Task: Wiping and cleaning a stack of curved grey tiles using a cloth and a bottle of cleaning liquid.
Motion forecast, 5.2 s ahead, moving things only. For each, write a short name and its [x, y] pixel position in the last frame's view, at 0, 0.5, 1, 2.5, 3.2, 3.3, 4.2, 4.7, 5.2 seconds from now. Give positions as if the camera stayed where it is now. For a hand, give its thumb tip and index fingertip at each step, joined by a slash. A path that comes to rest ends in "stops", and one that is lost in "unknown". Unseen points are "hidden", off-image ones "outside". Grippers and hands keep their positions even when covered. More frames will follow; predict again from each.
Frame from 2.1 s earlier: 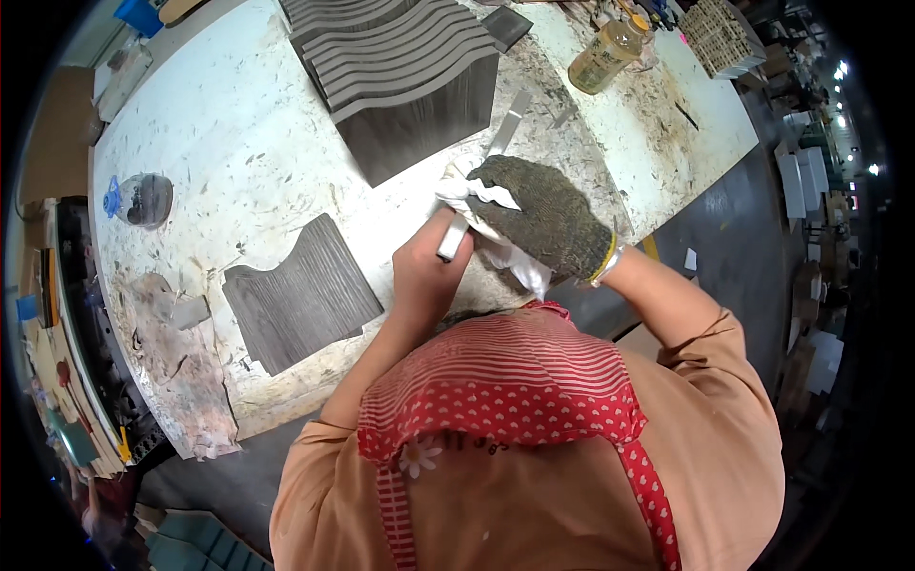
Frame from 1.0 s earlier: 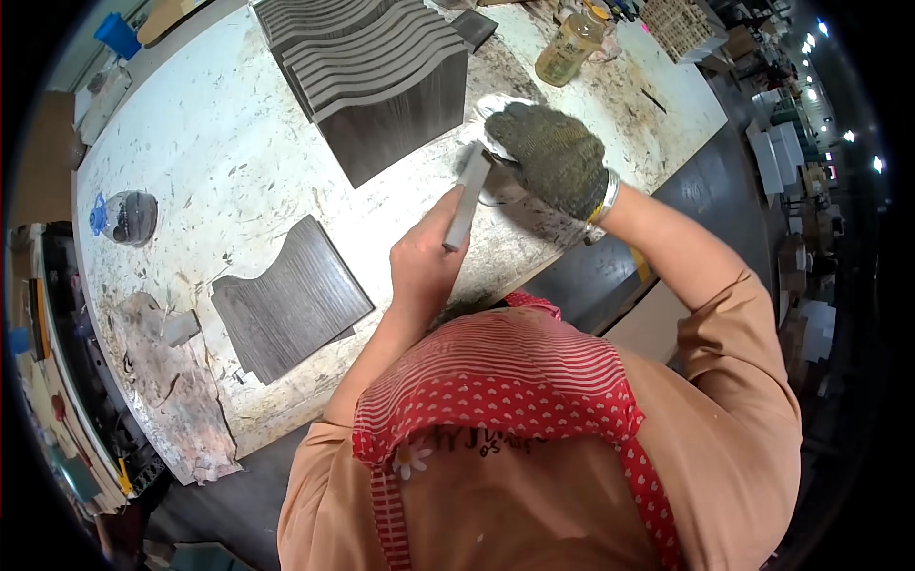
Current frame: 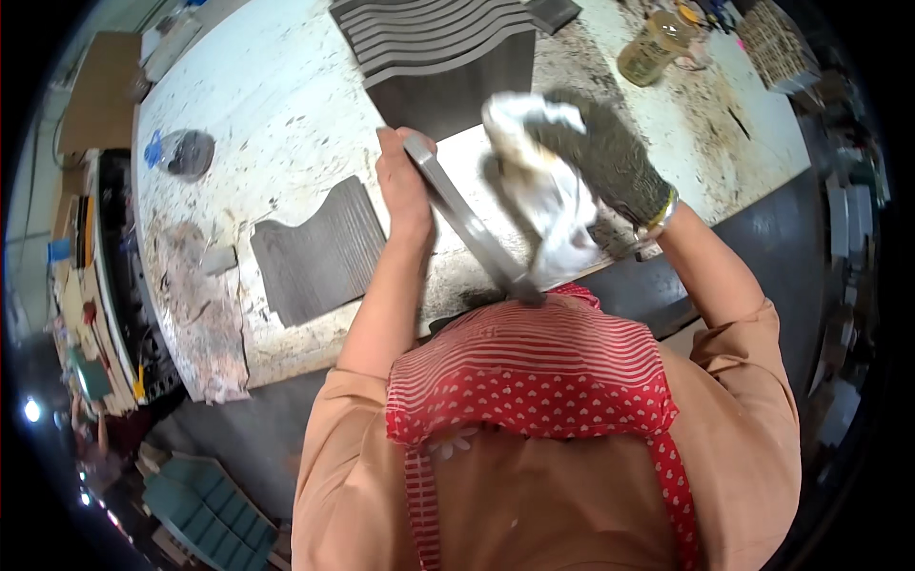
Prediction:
stained white cloth: [543, 183] [453, 221] [440, 207] [595, 293] [542, 292] [558, 285] [587, 210] [555, 159] [623, 152]
curved grey wood-grain tile: [469, 224] [486, 248] [479, 233] [458, 215] [456, 212] [461, 216] [304, 237] [307, 251] [307, 251]
curved grey wood-grain tile: [455, 94] [455, 94] [455, 94] [455, 94] [455, 94] [455, 94] [455, 94] [459, 97] [461, 212]
left hand: [380, 128]/[429, 154] [375, 129]/[408, 155] [367, 133]/[403, 153] [366, 127]/[400, 147] [368, 126]/[401, 149] [369, 129]/[404, 152] [216, 218]/[224, 240] [420, 105]/[364, 106] [358, 130]/[413, 146]
right hand: [529, 143]/[512, 118] [477, 225]/[438, 216] [468, 228]/[431, 223] [598, 288]/[577, 282] [568, 302]/[541, 308] [587, 283]/[559, 280] [603, 168]/[589, 151] [525, 91]/[506, 71] [589, 98]/[575, 79]

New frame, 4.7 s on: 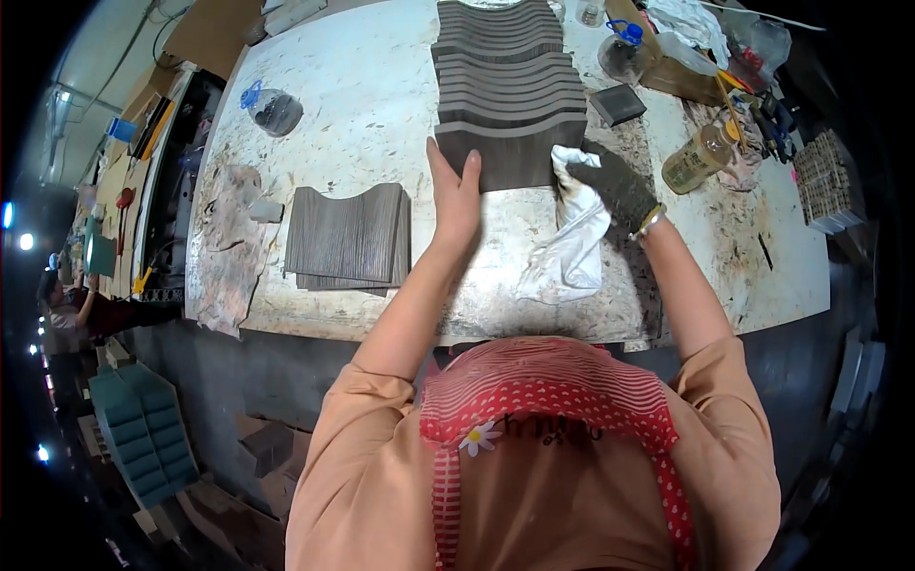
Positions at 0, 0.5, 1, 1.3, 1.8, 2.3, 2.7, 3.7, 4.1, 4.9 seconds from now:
stained white cloth: [575, 236] [622, 240] [469, 213] [475, 236] [480, 247] [510, 293] [479, 264] [641, 271] [674, 251] [753, 221]
curved grey wood-grain tile: [510, 157] [478, 251] [493, 270] [497, 276] [499, 276] [486, 243] [482, 246] [491, 184] [552, 174] [552, 174]
yellowish plastic bottle with orange cap: [699, 157] [699, 157] [699, 157] [699, 157] [699, 157] [699, 157] [699, 157] [699, 157] [699, 157] [705, 214]
left hand: [477, 153]/[434, 137] [421, 155]/[461, 185] [450, 167]/[476, 180] [462, 170]/[475, 178] [451, 162]/[478, 182] [448, 156]/[474, 184] [453, 161]/[476, 182] [399, 134]/[409, 125] [567, 124]/[561, 110] [703, 239]/[721, 197]
right hand: [567, 170]/[560, 148] [605, 187]/[603, 169] [478, 236]/[457, 212] [484, 260]/[464, 233] [486, 266]/[480, 240] [520, 298]/[505, 281] [491, 282]/[477, 254] [692, 250]/[664, 229] [721, 250]/[699, 226] [760, 238]/[758, 222]

